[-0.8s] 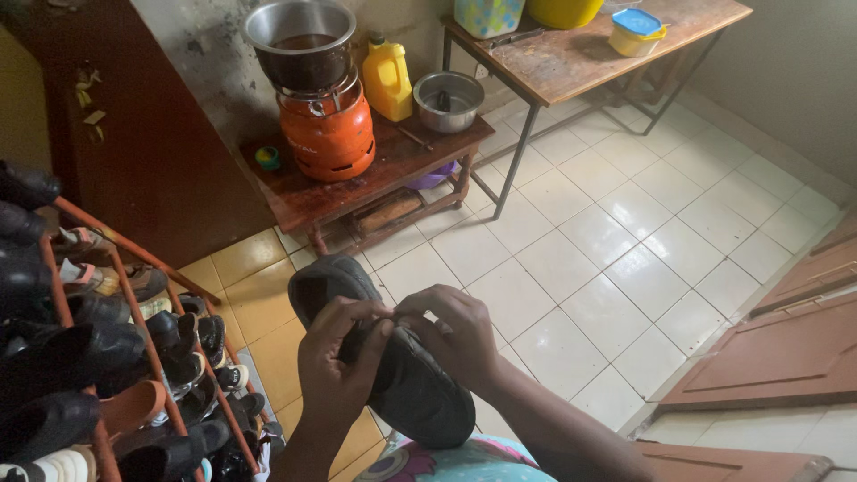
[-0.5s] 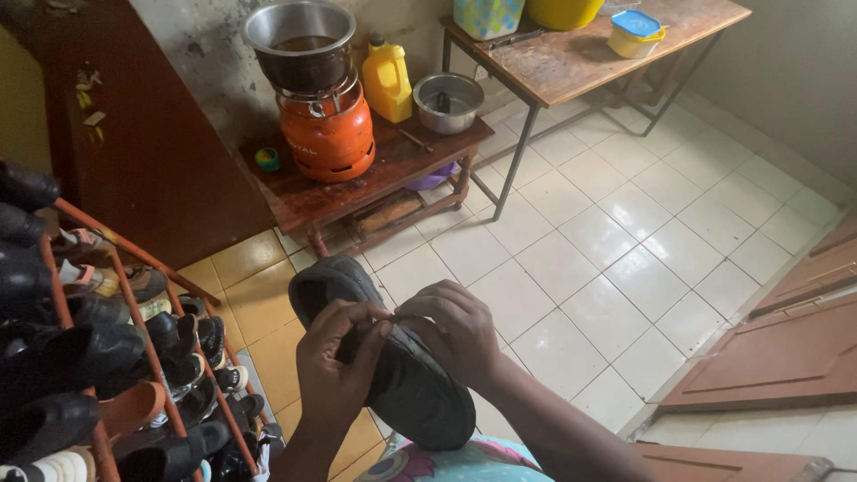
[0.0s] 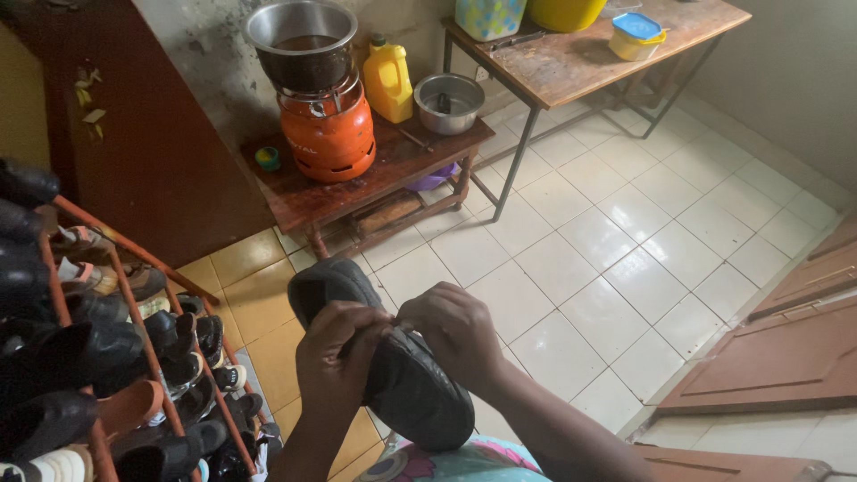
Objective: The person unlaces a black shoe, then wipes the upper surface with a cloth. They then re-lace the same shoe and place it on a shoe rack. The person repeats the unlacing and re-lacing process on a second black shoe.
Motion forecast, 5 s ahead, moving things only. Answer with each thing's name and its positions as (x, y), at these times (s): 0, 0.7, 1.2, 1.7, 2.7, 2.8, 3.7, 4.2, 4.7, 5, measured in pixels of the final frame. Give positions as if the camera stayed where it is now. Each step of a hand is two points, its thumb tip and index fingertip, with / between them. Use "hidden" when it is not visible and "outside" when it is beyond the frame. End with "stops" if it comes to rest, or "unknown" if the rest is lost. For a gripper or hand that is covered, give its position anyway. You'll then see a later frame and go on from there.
black shoe: (386, 356) (358, 354) (303, 411) (252, 406) (193, 376) (145, 348) (22, 354) hidden hidden hidden
left hand: (384, 324)/(383, 316) (375, 317)/(366, 298) (368, 381)/(352, 359) (315, 379)/(302, 344) (212, 360)/(219, 345) (181, 352)/(174, 329) (118, 362)/(56, 327) outside outside outside
right hand: (413, 318)/(405, 316) (376, 307)/(365, 281) (356, 360)/(316, 344) (307, 382)/(277, 358) (282, 347)/(255, 325) (242, 337)/(225, 315) (61, 339)/(36, 326) outside outside outside

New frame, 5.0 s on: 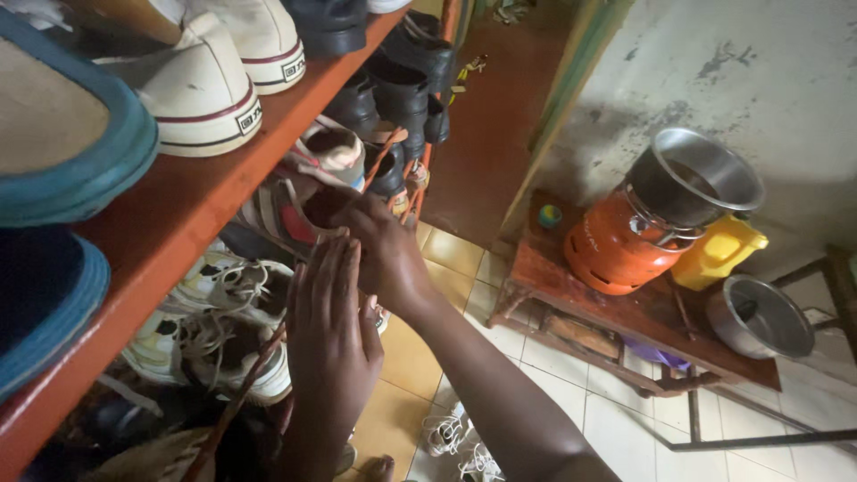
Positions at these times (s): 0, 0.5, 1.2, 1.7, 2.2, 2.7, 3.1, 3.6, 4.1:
grey and pink sneaker with blue laces: (303, 214) (339, 249) (255, 290) (246, 291) (215, 295) (311, 302) hidden hidden hidden
grey and pink sneaker with blue laces: (331, 153) (331, 153) (331, 153) (309, 169) (362, 227) (586, 289) (592, 387) (572, 401) outside
left hand: (370, 296)/(350, 242) (389, 325)/(393, 274) (322, 317)/(294, 272) (337, 316)/(305, 272) (337, 311)/(301, 266) (595, 433)/(598, 365) (564, 372)/(565, 364) (565, 426)/(543, 416) outside
right hand: (340, 247)/(334, 224) (422, 310)/(419, 286) (328, 291)/(316, 268) (301, 182)/(306, 164) (456, 277)/(448, 260) (627, 408)/(629, 392) (599, 470)/(602, 453) outside outside

